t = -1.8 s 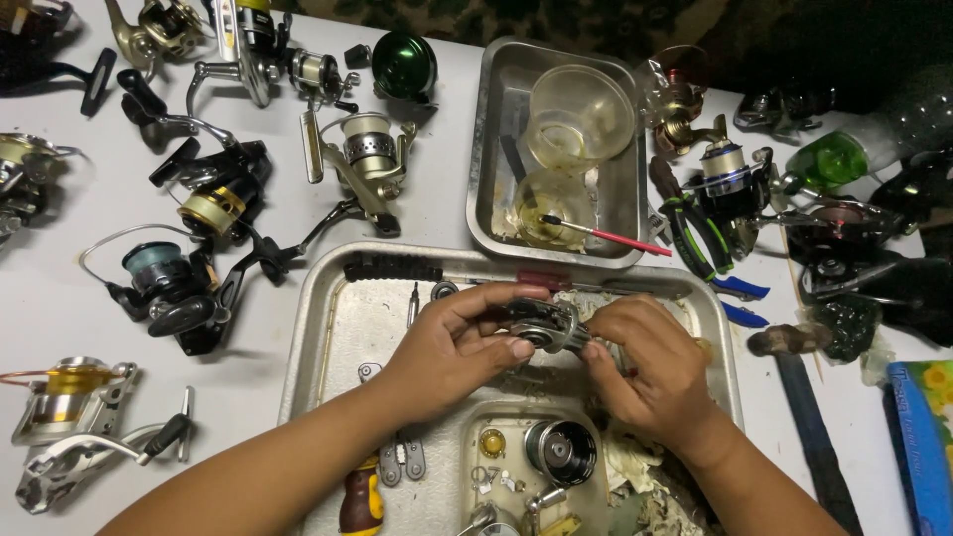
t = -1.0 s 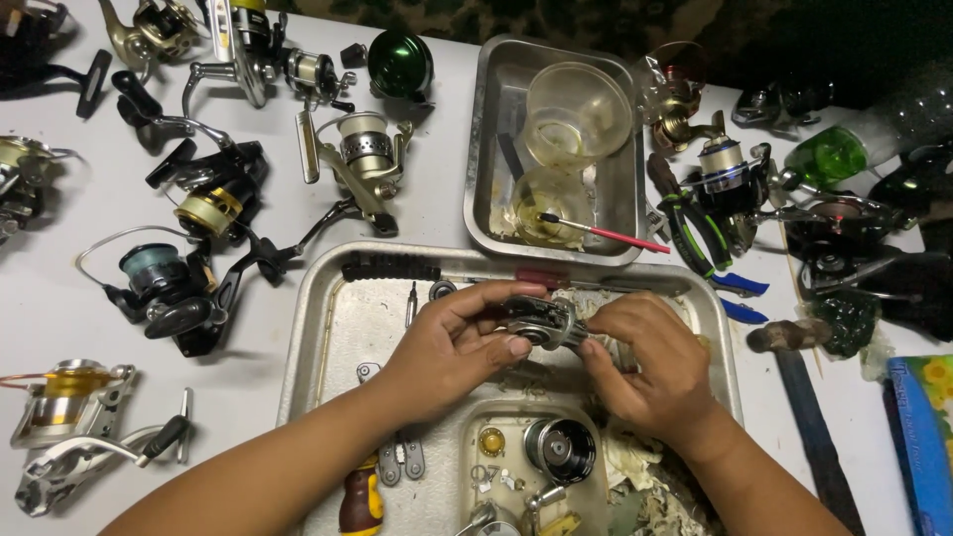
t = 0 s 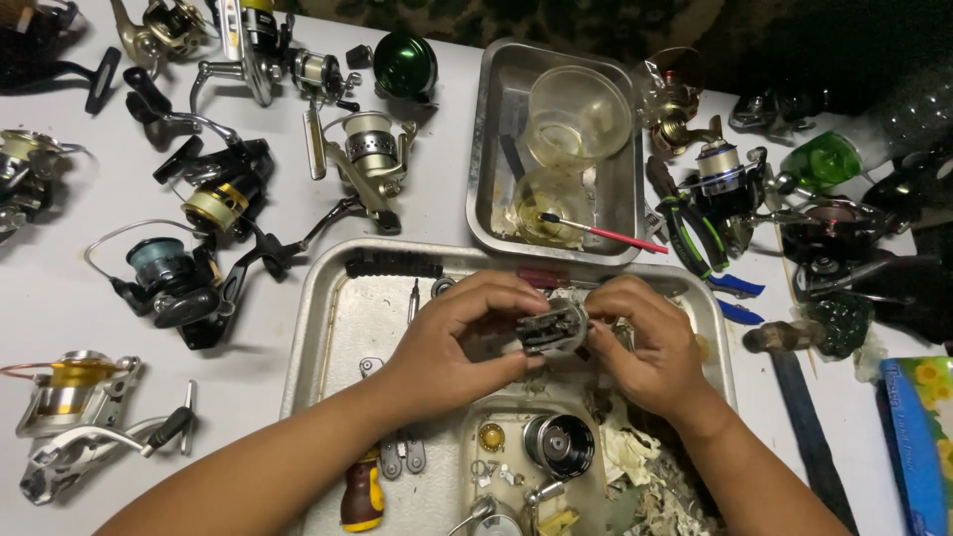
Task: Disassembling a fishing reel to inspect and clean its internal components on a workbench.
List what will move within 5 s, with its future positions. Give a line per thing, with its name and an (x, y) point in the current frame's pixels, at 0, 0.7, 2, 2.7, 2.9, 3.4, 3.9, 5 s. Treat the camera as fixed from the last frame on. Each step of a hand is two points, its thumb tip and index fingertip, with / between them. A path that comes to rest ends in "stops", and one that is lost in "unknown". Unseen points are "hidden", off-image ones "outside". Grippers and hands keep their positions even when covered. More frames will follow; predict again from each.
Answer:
grey fishing reel body: (551, 329) (558, 347) (537, 301) (537, 301) (537, 301) (542, 311) (519, 283) (494, 255)
left hand: (539, 364)/(544, 310) (531, 371)/(550, 348) (526, 335)/(526, 277) (527, 342)/(525, 280) (525, 351)/(524, 286) (539, 350)/(529, 276) (518, 311)/(534, 289) (498, 291)/(482, 215)
right hand: (586, 317)/(581, 312) (595, 317)/(580, 331) (574, 314)/(576, 308) (579, 306)/(559, 308) (564, 330)/(567, 260) (552, 332)/(546, 270) (534, 290)/(532, 229) (561, 494)/(541, 427)

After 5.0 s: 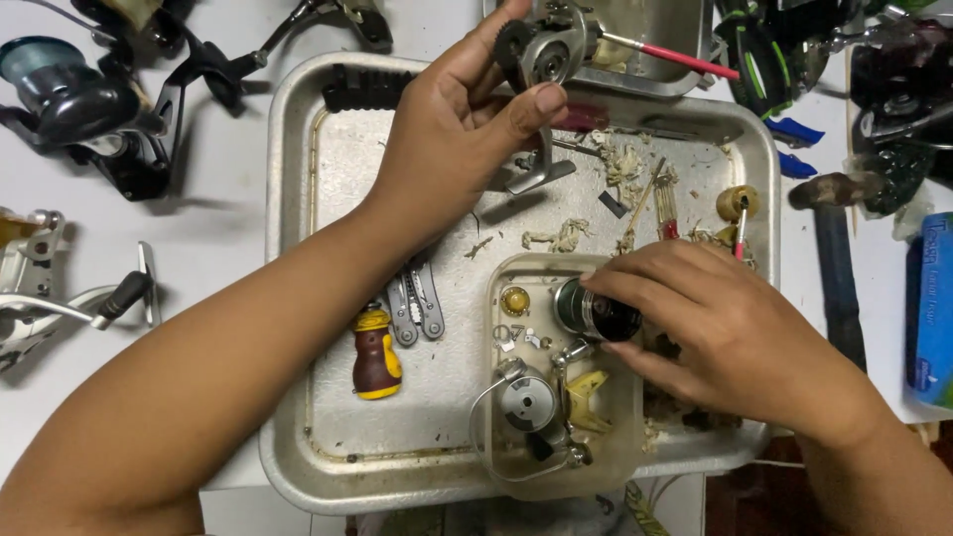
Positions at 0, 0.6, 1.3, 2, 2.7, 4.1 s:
grey fishing reel body: (545, 54) (548, 55) (551, 59) (546, 57) (547, 55) (586, 113)
black and silver reel spool: (596, 310) (619, 366) (597, 321) hidden hidden (601, 319)
left hand: (558, 98)/outside (562, 95)/(542, 7) (563, 99)/outside (556, 99)/outside (557, 95)/outside (593, 156)/(592, 59)
right hand: (607, 355)/(590, 286) (625, 415)/(605, 328) (594, 347)/(590, 279) (554, 302)/(569, 311) (548, 302)/(567, 304) (650, 106)/(659, 94)

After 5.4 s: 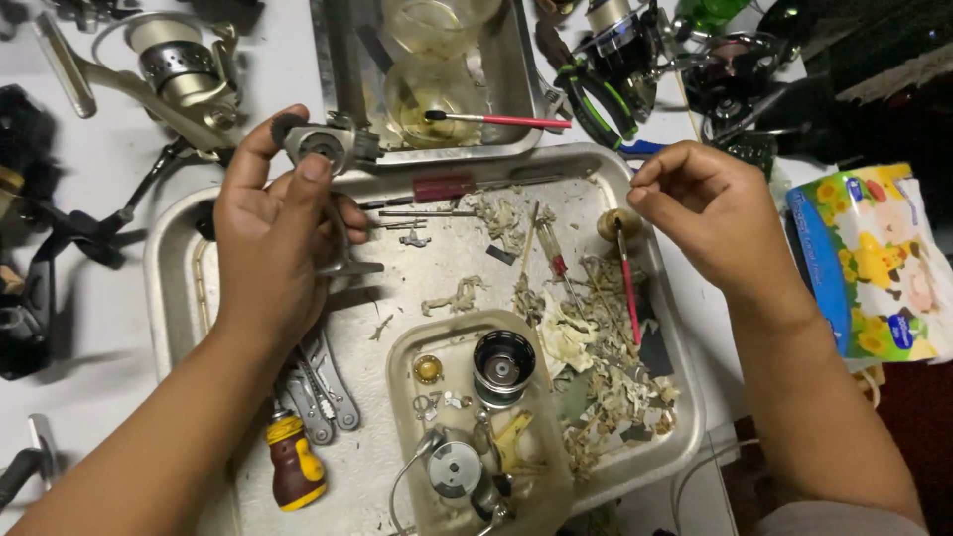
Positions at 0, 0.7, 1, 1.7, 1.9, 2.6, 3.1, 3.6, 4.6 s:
grey fishing reel body: (325, 147) (324, 150) (332, 151) (339, 156) (340, 157) (344, 157) (347, 157) (345, 158) (276, 126)
thin screwdriver with clear and red handle: (558, 264) (554, 258) (564, 257) (576, 213) (596, 195) (630, 194) (573, 226) (562, 243) (400, 288)
left hand: (325, 164)/(301, 120) (326, 168)/(299, 121) (332, 171)/(305, 120) (336, 173)/(310, 124) (338, 175)/(314, 124) (341, 176)/(316, 123) (344, 176)/(318, 125) (342, 177)/(317, 124) (272, 151)/(253, 108)
right hand: (633, 192)/(638, 188) (561, 305)/(553, 300) (591, 267)/(576, 271) (619, 248)/(600, 239) (589, 269)/(593, 256) (673, 201)/(669, 196) (658, 194)/(647, 189) (641, 219)/(623, 220) (404, 299)/(403, 292)

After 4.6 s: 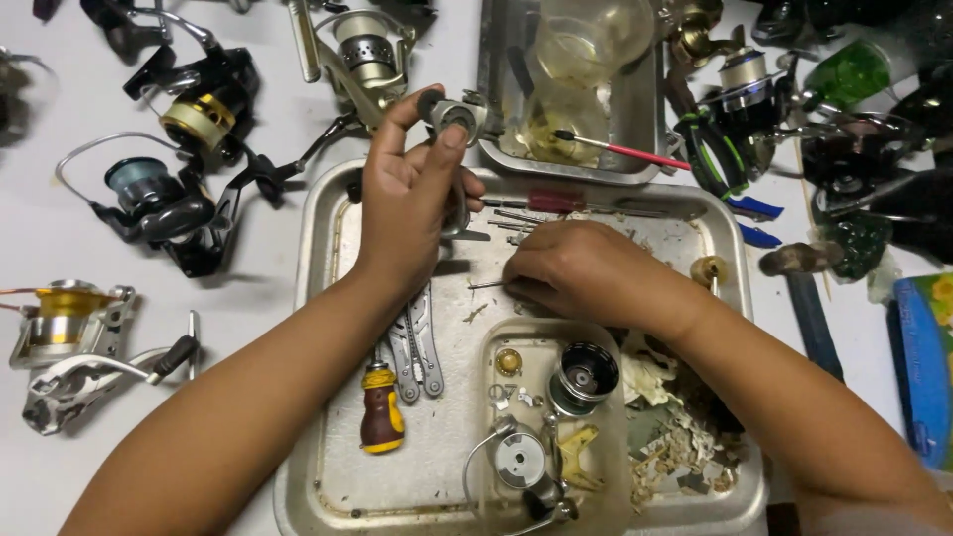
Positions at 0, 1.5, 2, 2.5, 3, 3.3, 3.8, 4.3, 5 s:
grey fishing reel body: (457, 118) (482, 132) (489, 141) stops
thin screwdriver with clear and red handle: (499, 283) (695, 246) (706, 253) (683, 244) (670, 248) (671, 247) (671, 249) stops
left hand: (458, 136)/(435, 100) (482, 151)/(459, 109) (489, 160)/(469, 114) stops
right hand: (509, 291)/(510, 285) (738, 141)/(742, 143) (752, 138)/(745, 137) (764, 137)/(749, 139) (757, 149)/(750, 137) (762, 154)/(758, 140) (771, 160)/(767, 146) (759, 171)/(762, 155) (741, 192)/(745, 172)

